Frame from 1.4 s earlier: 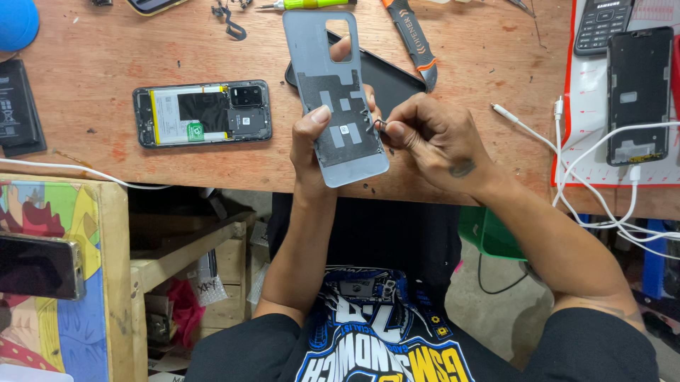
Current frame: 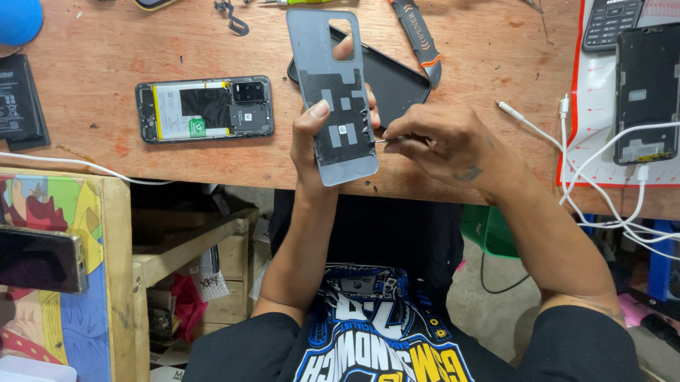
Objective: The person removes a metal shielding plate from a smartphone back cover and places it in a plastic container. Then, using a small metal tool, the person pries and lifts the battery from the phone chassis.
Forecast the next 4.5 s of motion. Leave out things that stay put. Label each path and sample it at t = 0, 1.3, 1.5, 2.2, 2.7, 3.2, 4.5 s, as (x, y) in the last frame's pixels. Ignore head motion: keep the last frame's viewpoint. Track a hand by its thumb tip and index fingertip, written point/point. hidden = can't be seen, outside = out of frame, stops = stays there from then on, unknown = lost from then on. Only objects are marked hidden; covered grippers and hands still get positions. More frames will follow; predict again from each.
small metal tweezers: (391, 140) (388, 144) (394, 148) (384, 134) (389, 126) (391, 123) (428, 122)
left hand: (315, 104)/(364, 88) (312, 104)/(351, 55) (314, 108)/(346, 51) (313, 115)/(347, 57) (320, 128)/(332, 42) (328, 128)/(351, 63) (355, 145)/(358, 80)
right hand: (387, 148)/(385, 135) (389, 145)/(386, 139) (387, 163)/(390, 140) (392, 132)/(393, 138) (395, 128)/(392, 130) (397, 121)/(396, 128) (392, 167)/(410, 123)

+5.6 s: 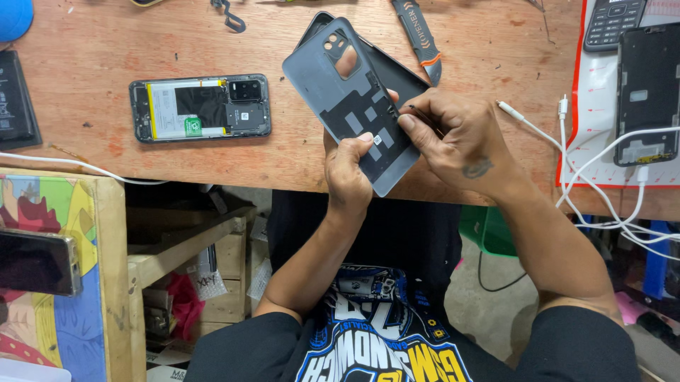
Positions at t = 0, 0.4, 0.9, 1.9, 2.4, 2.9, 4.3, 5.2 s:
gray phone back cover: (353, 106) (344, 108) (354, 105) (360, 111) (374, 113) (365, 111) (314, 104) (240, 89)
small metal tweezers: (419, 114) (424, 112) (408, 125) hidden hidden hidden (417, 180) (436, 180)
left hand: (365, 145)/(361, 81) (360, 145)/(340, 65) (375, 141)/(377, 97) (373, 146)/(386, 126) (388, 145)/(400, 128) (375, 140)/(387, 122) (332, 127)/(340, 113) (263, 117)/(272, 118)
right hand: (404, 121)/(405, 120) (409, 118)/(406, 113) (403, 128)/(410, 122) (398, 129)/(410, 122) (431, 100)/(423, 114) (419, 122)/(414, 118) (420, 179)/(408, 169) (412, 194)/(403, 175)

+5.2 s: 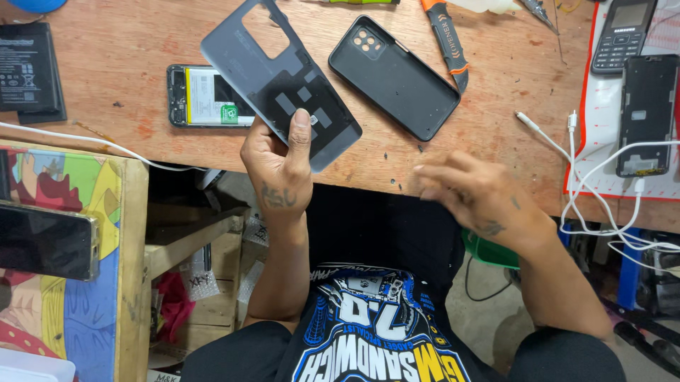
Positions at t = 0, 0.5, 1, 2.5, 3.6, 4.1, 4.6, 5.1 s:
gray phone back cover: (282, 83) (248, 84) (254, 90) (245, 70) (362, 72) (362, 53) stops
black phone case: (394, 79) (394, 79) (394, 79) (435, 154) (406, 57) (518, 42) (529, 44) (543, 49)
left hand: (301, 111)/(306, 113) (276, 118)/(280, 124) (274, 120)/(279, 118) (255, 106)/(259, 96) (369, 89)/(366, 90) (362, 82)/(371, 98) (369, 84)/(375, 98) (366, 82)/(375, 94)
right hand: (432, 195)/(425, 177) (421, 187)/(384, 157) (373, 167)/(341, 130) (497, 161)/(490, 147) (437, 70)/(442, 64) (576, 42)/(578, 37) (573, 35)/(587, 29) outside

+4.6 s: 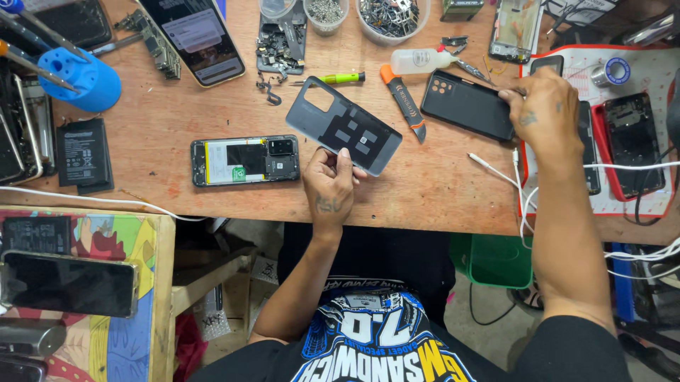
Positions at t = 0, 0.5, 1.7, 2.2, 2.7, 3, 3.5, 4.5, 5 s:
gray phone back cover: (343, 125) (341, 125) (345, 155) (374, 160) (381, 166) (392, 146) (391, 168) (386, 117) (386, 117)
clear plastic hinged box: hidden hidden (397, 133) (400, 131) (400, 131) (400, 131) (400, 131) (396, 75) (390, 86)
left hand: (346, 147)/(354, 157) (344, 146)/(353, 154) (350, 181)/(355, 178) (385, 185)/(388, 190) (386, 185)/(391, 187) (388, 188)/(389, 188) (395, 197)/(394, 188) (400, 141)/(398, 127) (400, 143)/(395, 125)
right hand: (504, 97)/(514, 92) outside (412, 205)/(411, 192) (404, 203)/(411, 148) (409, 191)/(415, 159) (430, 145)/(436, 143) (415, 153)/(421, 141) (437, 75)/(453, 66) (437, 112)/(437, 112)

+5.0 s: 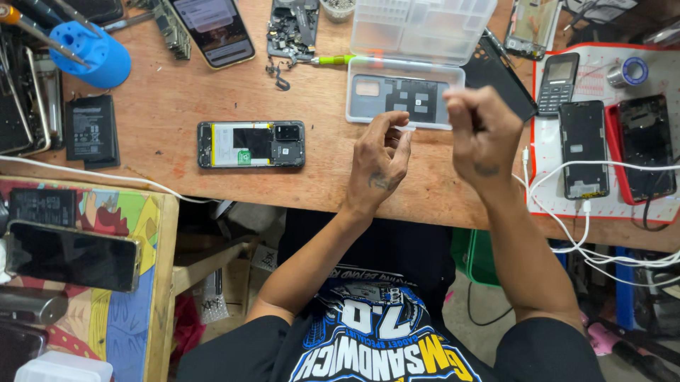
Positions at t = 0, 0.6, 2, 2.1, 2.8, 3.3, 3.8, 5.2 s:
opened smartphone with exposed battery: (251, 144) (251, 144) (365, 199) (356, 178) (320, 137) (315, 142) (317, 142) (321, 141)
small metal tweezers: (491, 191) (491, 191) (448, 148) (453, 147) (410, 161) (394, 170) (377, 179) (392, 186)
left hand: (410, 132)/(406, 114) (283, 176)/(281, 171) (340, 181)/(364, 175) (307, 178)/(334, 145) (341, 140)/(352, 117) (336, 142)/(325, 111) (337, 144)/(336, 117) (340, 144)/(322, 109)
right hand: (452, 101)/(452, 101) (313, 178)/(311, 127) (407, 158)/(398, 151) (413, 156)/(405, 148) (411, 171)/(402, 157) (389, 191)/(382, 177) (394, 186)/(382, 175) (384, 194)/(389, 181)

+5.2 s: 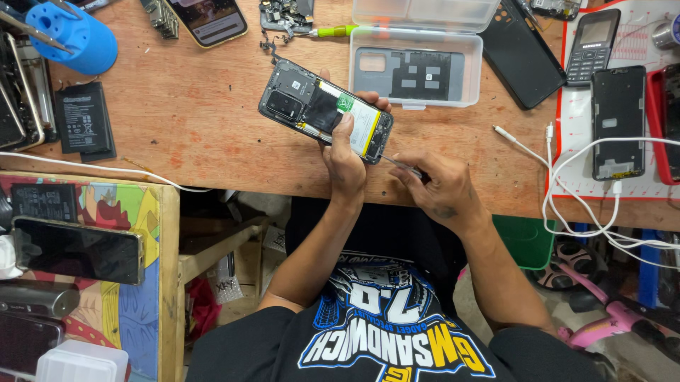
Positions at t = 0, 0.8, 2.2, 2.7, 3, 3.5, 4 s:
small metal tweezers: (402, 164) (394, 158) stops
left hand: (346, 117)/(326, 77) (348, 118)/(328, 75) (348, 121)/(331, 77) (337, 114)/(340, 73) (331, 113)/(342, 72) stops
right hand: (392, 172)/(399, 158) (397, 163)/(401, 154) (402, 158)/(402, 147) (399, 159)/(404, 150) (403, 157)/(401, 146) (402, 160)/(404, 153) (399, 164)/(405, 154)

